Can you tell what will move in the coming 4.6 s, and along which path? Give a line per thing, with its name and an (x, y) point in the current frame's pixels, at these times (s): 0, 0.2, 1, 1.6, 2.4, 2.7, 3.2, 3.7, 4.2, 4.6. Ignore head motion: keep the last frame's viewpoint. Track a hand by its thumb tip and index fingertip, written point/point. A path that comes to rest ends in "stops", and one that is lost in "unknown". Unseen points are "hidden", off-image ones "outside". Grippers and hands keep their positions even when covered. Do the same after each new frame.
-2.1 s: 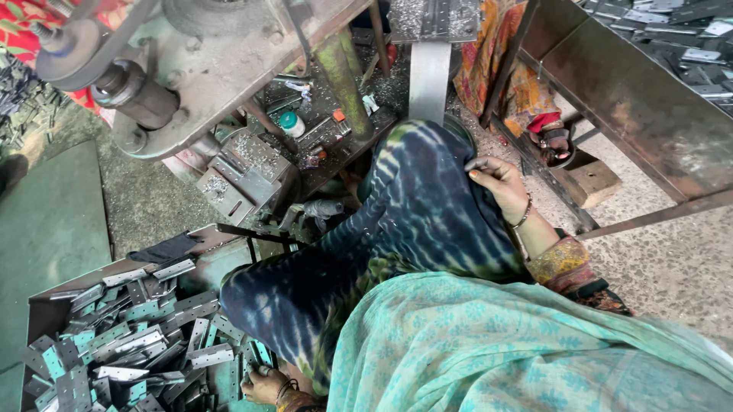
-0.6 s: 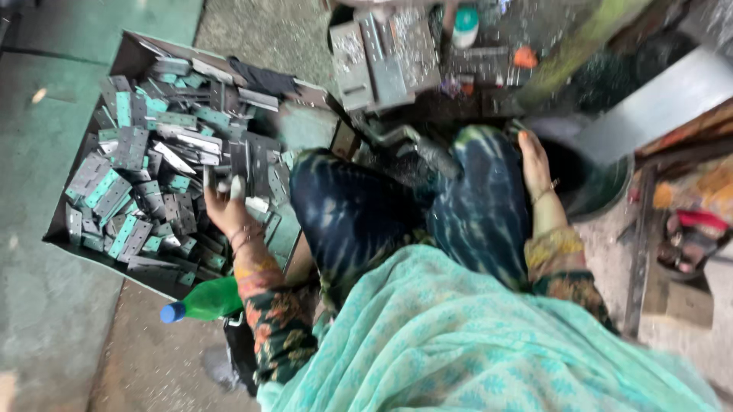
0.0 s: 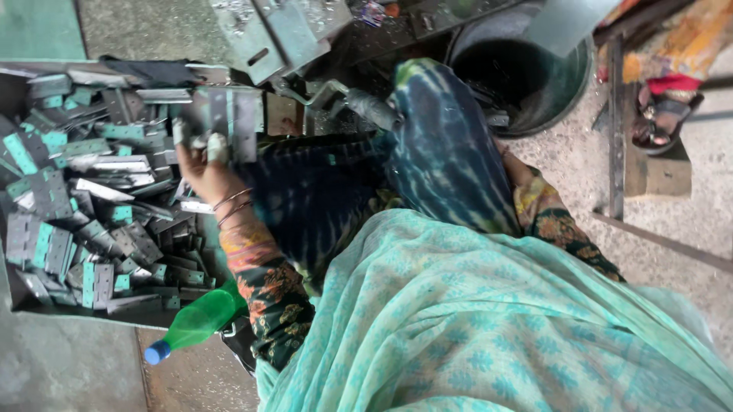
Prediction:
steel butt hinge: (227, 124) (246, 113) (268, 62) (238, 22) (253, 26) (250, 23) (250, 17) (253, 21) (247, 8) (273, 51)
bent metal lever with dark grip: (369, 108) (369, 108) (369, 108) (342, 137) (364, 141) (366, 149) (367, 149) (363, 140) (365, 148) (356, 135)
left hand: (220, 141)/(179, 124) (232, 126)/(196, 106) (287, 91)/(269, 75) (273, 76)/(270, 67) (276, 71)/(273, 59) (278, 70)/(274, 56) (269, 50)/(264, 40) (271, 59)/(262, 40) (265, 47)/(257, 31) (291, 88)/(288, 78)
right hand: (488, 140)/(491, 132) (491, 124)/(492, 116) (352, 144)/(341, 125) (351, 160)/(353, 122) (368, 160)/(373, 128) (365, 163)/(372, 134) (367, 160)/(373, 130) (370, 156)/(377, 129) (363, 159)/(370, 131) (359, 151)/(365, 120)

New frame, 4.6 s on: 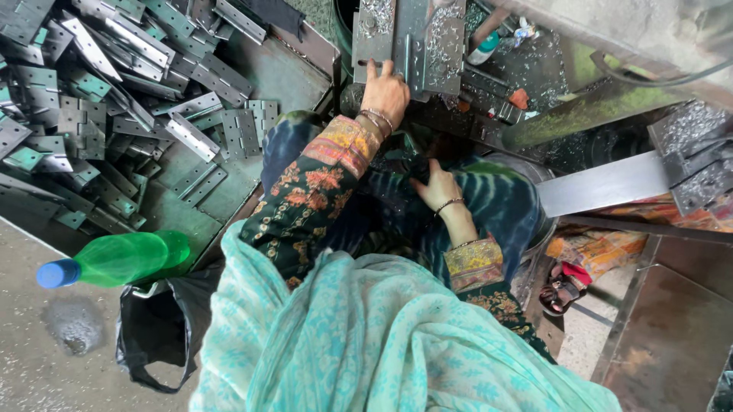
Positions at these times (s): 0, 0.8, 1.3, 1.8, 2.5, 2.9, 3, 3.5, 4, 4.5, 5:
steel butt hinge: (407, 64) (425, 84) (411, 78) (412, 57) (415, 38) (413, 39) (414, 43) (412, 49) (410, 38) (412, 41) hidden
bent metal lever with dark grip: (419, 167) (435, 174) (424, 173) (413, 172) (408, 174) (418, 174) (417, 177) (415, 173) (408, 170) (405, 179) (413, 168)
left hand: (396, 98)/(396, 89) (409, 70)/(406, 63) (402, 86)/(397, 63) (407, 86)/(403, 80) (410, 66)/(407, 59) (405, 71)/(404, 64) (407, 69)/(407, 60) (406, 75)/(402, 66) (410, 73)/(405, 62) (411, 64)/(406, 57) (325, 64)/(316, 60)
right hand: (411, 180)/(428, 161) (443, 120)/(453, 105) (421, 111)/(422, 90) (406, 185)/(423, 162) (402, 185)/(417, 163) (411, 188)/(427, 163) (410, 191)/(425, 168) (410, 187)/(426, 166) (402, 183)/(418, 166) (400, 187)/(417, 170) (411, 183)/(419, 164)

